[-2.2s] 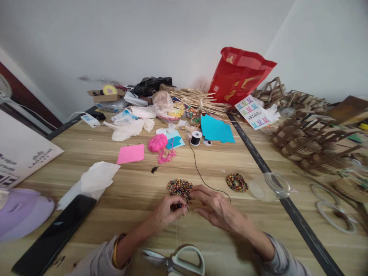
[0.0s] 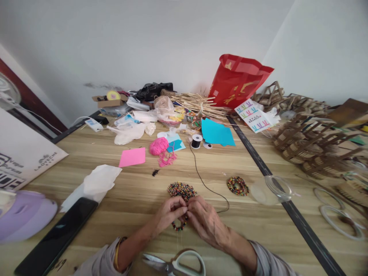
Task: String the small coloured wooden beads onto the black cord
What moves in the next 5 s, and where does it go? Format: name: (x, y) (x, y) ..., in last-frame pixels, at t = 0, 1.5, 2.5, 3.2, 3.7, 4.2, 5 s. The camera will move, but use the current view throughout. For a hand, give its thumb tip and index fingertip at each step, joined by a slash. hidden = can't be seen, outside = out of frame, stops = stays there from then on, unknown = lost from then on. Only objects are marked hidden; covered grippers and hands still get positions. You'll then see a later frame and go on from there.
right hand: (191, 215)/(186, 217) (191, 214)/(186, 215) (192, 212)/(188, 215) (193, 213)/(187, 214) (195, 210)/(190, 213) (194, 217)/(190, 207) (194, 215)/(190, 216)

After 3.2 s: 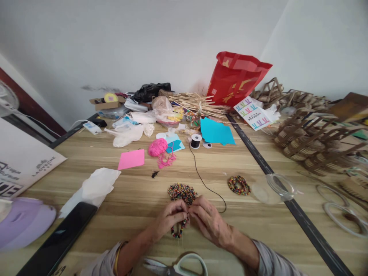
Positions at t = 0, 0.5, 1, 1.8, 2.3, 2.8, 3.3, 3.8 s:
multicoloured wooden bead bracelet: (179, 227) (180, 227) (178, 225) (178, 228) (176, 222) (175, 213) stops
white-handled scissors: (173, 270) (173, 270) (173, 270) (173, 270) (171, 274) (188, 243) (203, 216) (200, 214)
left hand: (190, 214)/(185, 217) (190, 214)/(187, 217) (189, 213)/(186, 213) (191, 217)/(189, 217) (187, 211)/(185, 210) (183, 203)/(181, 203) stops
right hand: (194, 216)/(187, 217) (195, 212)/(190, 216) (194, 220)/(190, 210) (195, 217)/(191, 219) outside/(183, 263) unknown

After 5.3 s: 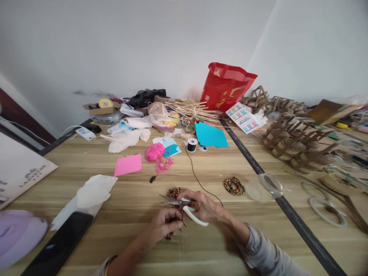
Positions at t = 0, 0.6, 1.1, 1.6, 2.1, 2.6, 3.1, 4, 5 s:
multicoloured wooden bead bracelet: (170, 233) (169, 223) (170, 222) (173, 225) (173, 226) (171, 224) (170, 217) (175, 224) (161, 205)
black cord: (204, 189) (204, 190) (203, 189) (204, 189) (205, 190) (198, 181) (203, 188) (204, 189) (199, 183)
white-handled scissors: (185, 205) (186, 201) (187, 199) (183, 202) (185, 201) (190, 194) (201, 210) (191, 217) (173, 195)
left hand: (186, 224)/(181, 226) (179, 208)/(176, 208) (181, 209)/(175, 211) (182, 210)/(177, 214) (184, 213)/(180, 216) (182, 212)/(176, 214) (177, 205)/(174, 207) (179, 208)/(180, 210) (163, 192)/(161, 192)
right hand: (185, 213)/(178, 203) (184, 213)/(182, 199) (186, 209)/(183, 197) (179, 216)/(179, 201) (180, 212)/(179, 200) (186, 205)/(186, 193) (199, 226)/(195, 211) (192, 231)/(186, 216) (172, 202)/(168, 200)

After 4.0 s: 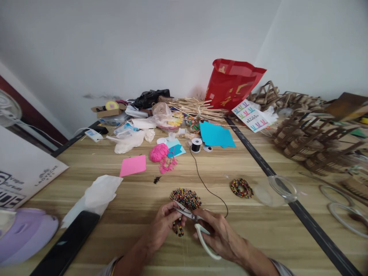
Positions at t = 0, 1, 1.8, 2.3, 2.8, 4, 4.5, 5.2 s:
multicoloured wooden bead bracelet: (178, 227) (165, 207) (166, 209) (167, 210) (167, 211) (163, 205) (162, 204) (164, 201)
black cord: (209, 191) (203, 185) (202, 183) (203, 183) (203, 183) (204, 185) (207, 188) (207, 188)
white-handled scissors: (195, 220) (177, 197) (195, 199) (194, 200) (192, 201) (184, 201) (183, 199) (189, 231)
left hand: (183, 211)/(184, 213) (167, 193)/(165, 193) (172, 198)/(170, 194) (172, 200)/(170, 194) (173, 200)/(171, 193) (165, 193)/(164, 193) (165, 192)/(163, 192) (166, 191)/(164, 189)
right hand: (196, 235)/(191, 219) (176, 204)/(172, 202) (197, 212)/(189, 202) (196, 214)/(188, 203) (193, 215)/(186, 206) (182, 210)/(182, 209) (182, 206)/(180, 204) unknown

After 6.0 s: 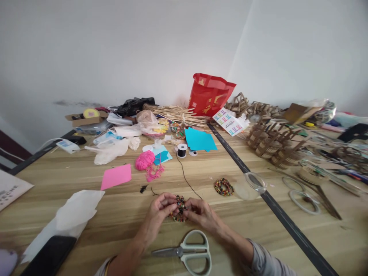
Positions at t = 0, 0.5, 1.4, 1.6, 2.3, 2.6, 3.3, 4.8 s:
multicoloured wooden bead bracelet: (179, 210) (216, 190) hidden hidden hidden hidden hidden hidden
black cord: (193, 190) (193, 190) (185, 187) (182, 185) (191, 192) (190, 191) (185, 181) (192, 183)
black smartphone: (46, 257) (46, 257) (46, 257) (46, 257) (46, 257) (46, 257) (46, 257) outside
left hand: (180, 206)/(176, 200) (172, 204)/(169, 202) (161, 200)/(162, 197) (166, 205)/(170, 197) (159, 198)/(162, 201) (151, 194)/(155, 194) (171, 214)/(176, 216) (89, 243)/(71, 232)
right hand: (182, 212)/(184, 215) (213, 184)/(213, 188) (171, 203)/(172, 204) (171, 202)/(171, 205) (195, 189)/(196, 192) (198, 186)/(198, 188) (187, 202)/(185, 195) (184, 209)/(185, 213)

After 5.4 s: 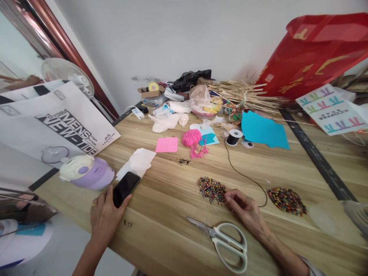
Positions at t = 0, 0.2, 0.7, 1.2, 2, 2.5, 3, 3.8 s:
black smartphone: (123, 192) (125, 197) (127, 196) (124, 203) stops
left hand: (128, 194)/(112, 185) (132, 198)/(114, 187) (136, 198)/(114, 186) (87, 220)/(86, 222) (119, 217)/(119, 213) (119, 216)/(121, 211) (71, 228)/(65, 223) (239, 211)/(238, 189)

